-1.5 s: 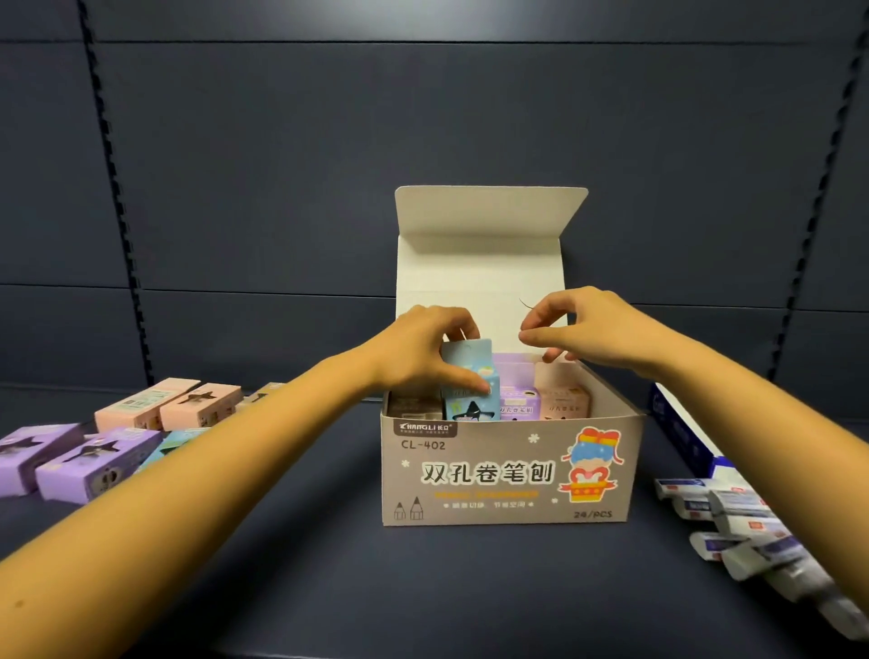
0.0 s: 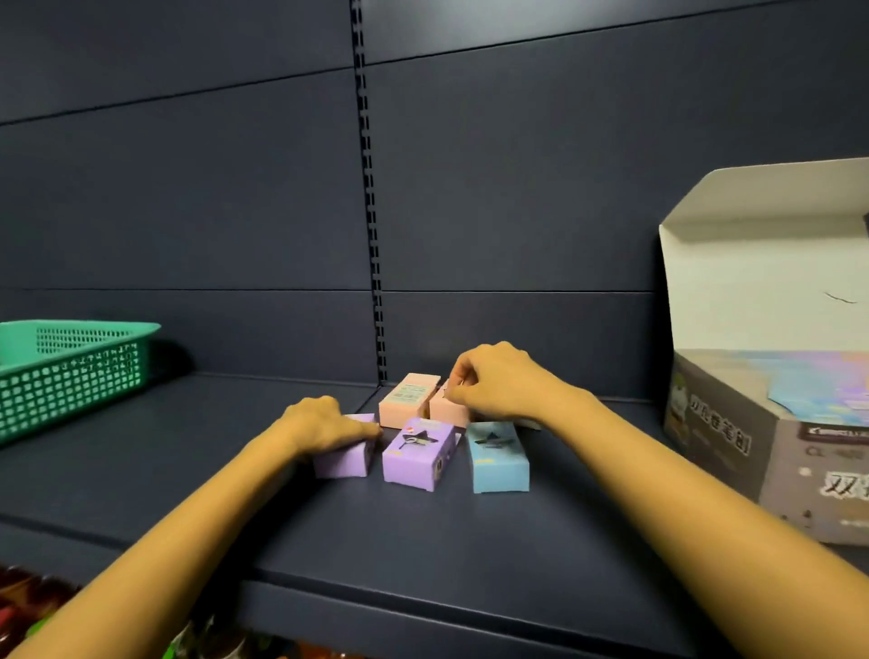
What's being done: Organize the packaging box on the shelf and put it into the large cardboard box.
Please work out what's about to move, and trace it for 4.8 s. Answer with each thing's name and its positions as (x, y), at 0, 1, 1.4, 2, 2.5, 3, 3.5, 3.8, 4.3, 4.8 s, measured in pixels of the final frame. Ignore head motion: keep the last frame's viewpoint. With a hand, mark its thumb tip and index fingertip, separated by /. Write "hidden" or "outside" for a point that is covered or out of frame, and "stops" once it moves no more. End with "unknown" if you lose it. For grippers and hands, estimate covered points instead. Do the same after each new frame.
purple sharpener box: (346, 448) (279, 361) (528, 307) outside outside outside outside outside outside outside
pink sharpener box: (409, 399) (393, 349) (657, 308) outside outside outside outside outside outside outside
left hand: (387, 424)/(337, 436) (320, 352)/(291, 352) (564, 295)/(507, 287) outside/(808, 259) outside outside/(861, 320) outside/(850, 334) outside/(862, 336) outside/(823, 360) outside/(823, 366)
right hand: (448, 389)/(445, 392) (379, 316)/(396, 327) (666, 268)/(662, 268) outside outside outside outside outside outside outside/(866, 336)

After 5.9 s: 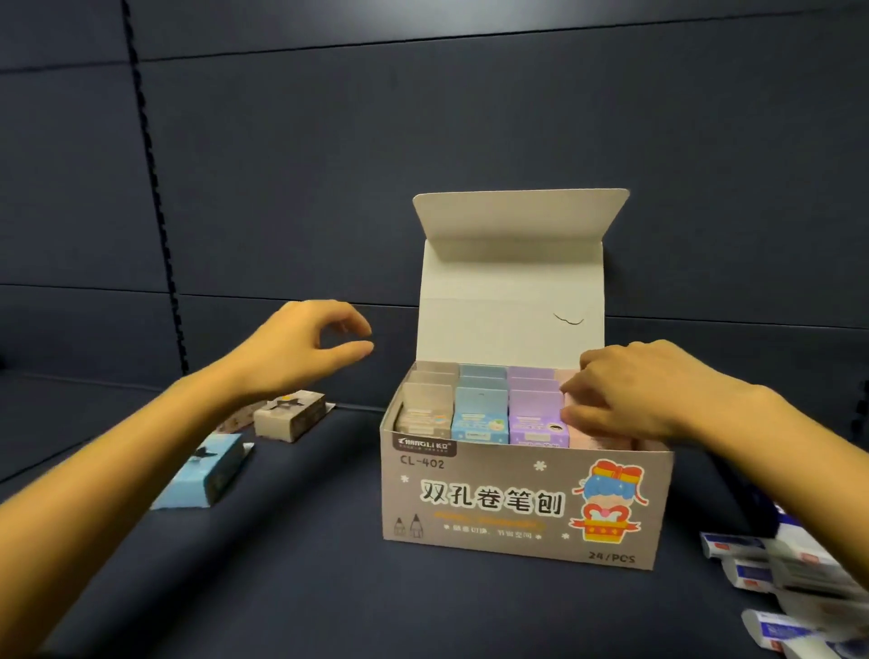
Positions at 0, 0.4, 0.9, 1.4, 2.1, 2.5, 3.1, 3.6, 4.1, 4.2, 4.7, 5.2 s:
purple sharpener box: (129, 461) (129, 461) (129, 461) (111, 477) (192, 369) (392, 323) (537, 409) (540, 428) stops
blue sharpener box: (201, 470) (201, 470) (201, 470) (210, 486) (286, 333) (538, 306) (629, 331) (587, 351) (476, 391) (474, 399) (477, 423) hidden
left hand: (373, 339)/(377, 329) (209, 347)/(213, 344) (160, 410)/(109, 431) (136, 468)/(134, 463) (216, 347)/(195, 340) (388, 314)/(384, 299) (544, 418)/(533, 382) (538, 448)/(523, 423) (413, 356)/(412, 358) (405, 360)/(405, 362) (356, 356)/(354, 358) (219, 359)/(217, 366)
right hand: (543, 404)/(552, 388) (432, 323)/(437, 312) (152, 426)/(226, 427) (167, 462)/(233, 461) (232, 308)/(310, 296) (509, 262)/(555, 262) (612, 295)/(636, 284) (570, 317)/(594, 303) (466, 381)/(485, 355) (462, 398)/(478, 366) (473, 435)/(475, 414) (290, 340)/(300, 349)

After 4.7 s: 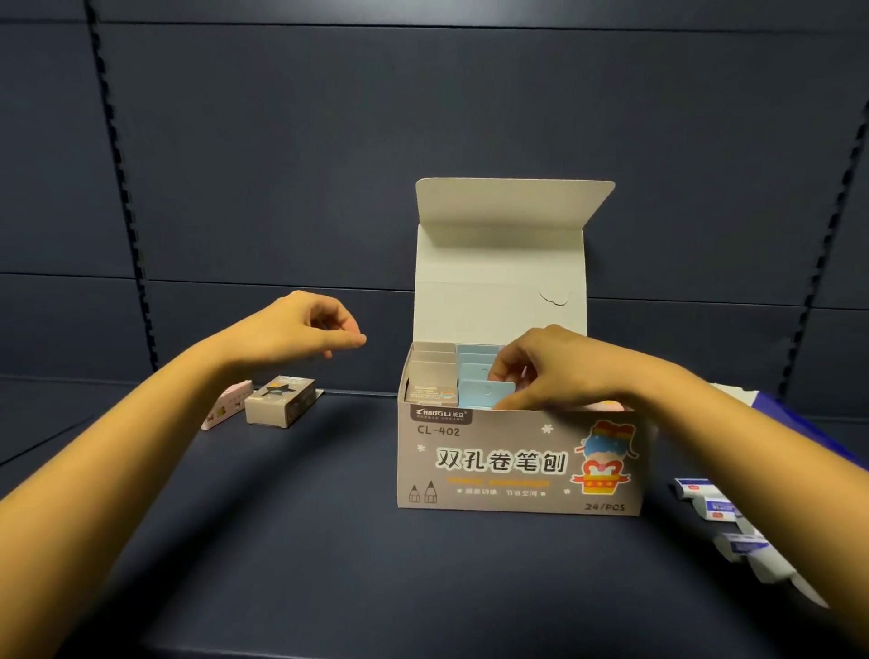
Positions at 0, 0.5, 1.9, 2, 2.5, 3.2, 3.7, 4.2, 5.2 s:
pink sharpener box: (227, 404) (227, 404) (236, 320) (261, 312) (331, 286) (345, 295) (414, 291) (610, 350) (603, 399)
gray-beige sharpener box: (281, 401) (281, 401) (335, 272) (389, 277) (438, 352) (429, 373) (364, 385) stops
left hand: (367, 335)/(362, 338) (213, 345)/(209, 352) (243, 288)/(259, 309) (266, 281)/(284, 298) (336, 252)/(349, 265) (354, 262)/(361, 270) (431, 270)/(423, 251) (614, 336)/(598, 293) (473, 372)/(465, 373)
right hand: (484, 404)/(482, 386) (299, 321)/(306, 331) (315, 243)/(351, 253) (369, 250)/(411, 253) (444, 338)/(446, 319) (426, 385)/(437, 356) (456, 340)/(450, 334) (625, 306)/(616, 306) (600, 395)/(590, 383)

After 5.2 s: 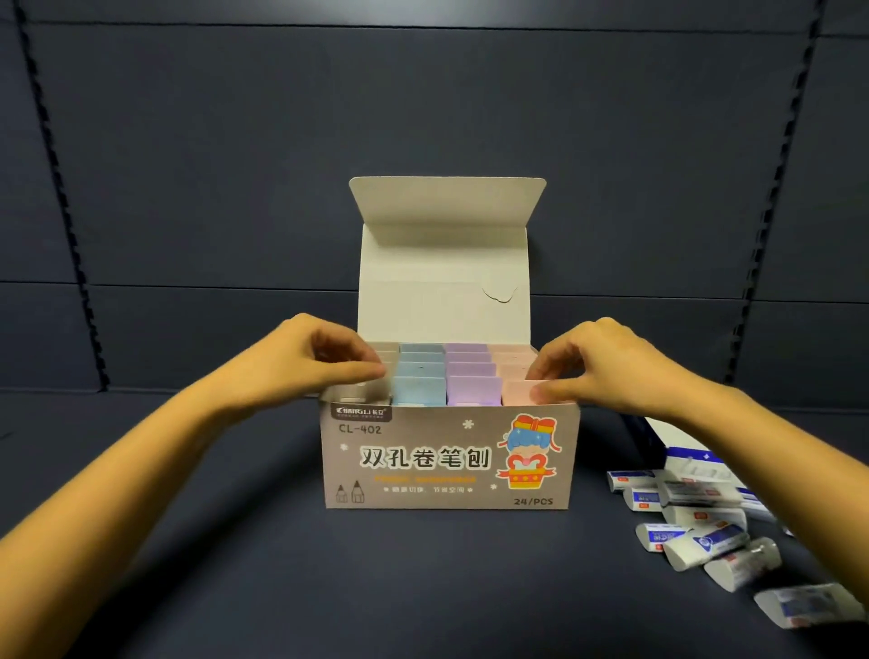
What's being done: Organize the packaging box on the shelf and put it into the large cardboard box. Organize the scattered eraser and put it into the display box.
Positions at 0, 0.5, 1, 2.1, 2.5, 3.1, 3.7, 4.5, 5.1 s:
pink sharpener box: (524, 393) (453, 391) stops
large cardboard sharpener carton with open lid: (448, 431) (449, 430) (372, 431) (349, 437) stops
white eraser in blue-and-white sleeve: (699, 495) (699, 495) (699, 495) (699, 495) (697, 488) (760, 416) (763, 436) (782, 415) (727, 409)
white eraser in blue-and-white sleeve: (633, 480) (633, 480) (633, 480) (633, 480) (633, 480) (639, 486) (641, 461) (705, 380) (672, 413)
left hand: (390, 369)/(390, 371) (362, 376)/(373, 365) (285, 375)/(292, 364) (657, 448)/(658, 441) (634, 468)/(632, 452) (647, 494)/(650, 484) (659, 471)/(681, 444) (718, 363)/(715, 365) (678, 403)/(674, 394)
right hand: (527, 390)/(520, 378) (537, 377)/(532, 339) (473, 380)/(472, 372) (755, 490)/(725, 469) (709, 500)/(713, 494) (759, 403)/(740, 408) (761, 420)/(724, 433) (763, 406)/(747, 409) (712, 400)/(701, 398)

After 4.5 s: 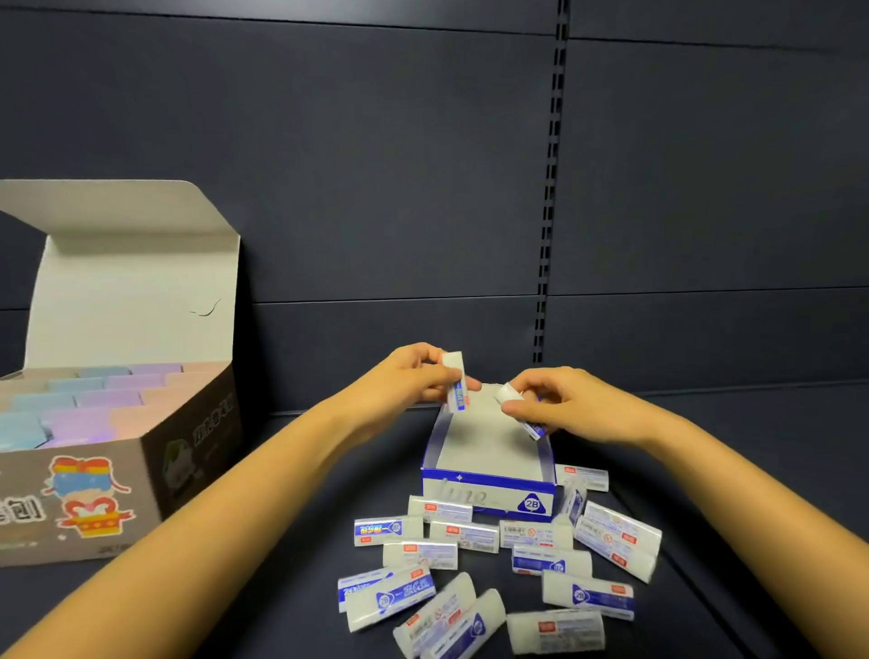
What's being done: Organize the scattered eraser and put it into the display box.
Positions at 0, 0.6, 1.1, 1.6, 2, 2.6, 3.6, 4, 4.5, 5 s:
white eraser in blue-and-white sleeve: (521, 412) (499, 406) (490, 403) (475, 404) (469, 408) (466, 411) (463, 410) (461, 412) (461, 411) (467, 409)
white eraser in blue-and-white sleeve: (455, 382) (455, 413) (459, 402) (432, 406) stops
left hand: (460, 365)/(459, 366) (456, 403)/(454, 394) (460, 399)/(455, 392) (436, 405)/(428, 400) (434, 399)/(429, 390) (423, 403)/(425, 402) (421, 403)/(425, 400) (419, 404)/(424, 402) (419, 404)/(425, 402) (416, 395)/(424, 398)
right hand: (499, 404)/(497, 407) (480, 399)/(481, 396) (480, 400)/(474, 398) (468, 395)/(461, 391) (460, 396)/(448, 390) (475, 395)/(481, 409) (472, 388)/(475, 395) (468, 392)/(473, 392) (466, 393)/(472, 389) (480, 386)/(477, 401)

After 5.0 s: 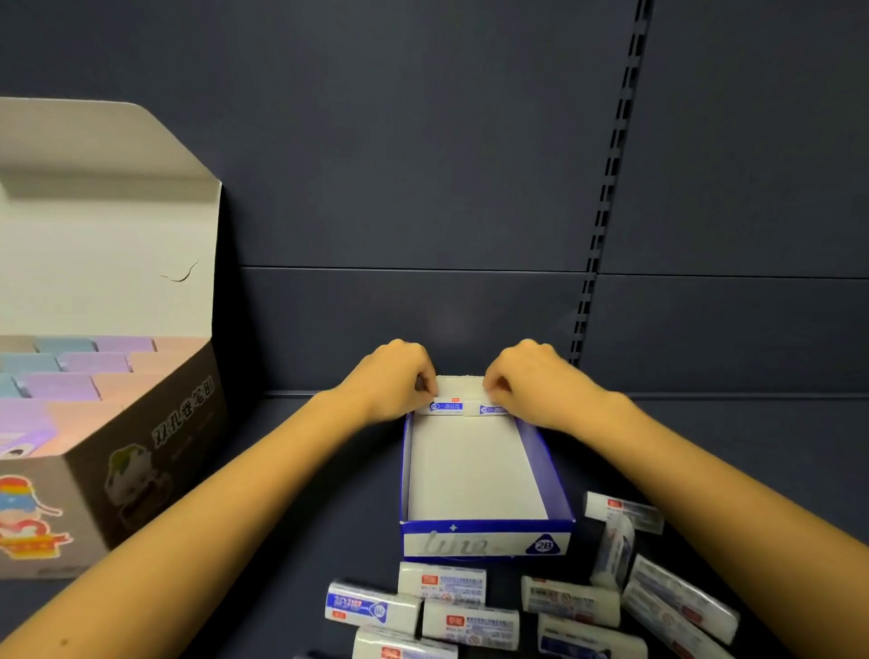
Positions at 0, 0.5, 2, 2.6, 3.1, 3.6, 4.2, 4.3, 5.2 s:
white eraser in blue-and-white sleeve: (372, 609) (372, 609) (366, 496) (440, 385) (444, 394) (443, 406) (440, 414) stops
white eraser in blue-and-white sleeve: (470, 625) (470, 625) (519, 470) (524, 407) (520, 378) (495, 400) (486, 405) (486, 407) (483, 415)
left hand: (429, 386)/(438, 390) (425, 390)/(422, 389) (366, 518)/(403, 484) (461, 395)/(460, 397) (447, 391)/(449, 386) (450, 405)/(449, 397) (430, 398)/(439, 394) stops
right hand: (507, 382)/(502, 400) (530, 401)/(510, 399) (513, 499)/(491, 463) (512, 432)/(525, 419) (508, 381)/(512, 395) (486, 393)/(487, 385) (474, 399)/(473, 390) (473, 401)/(471, 389) (494, 387)/(491, 395)

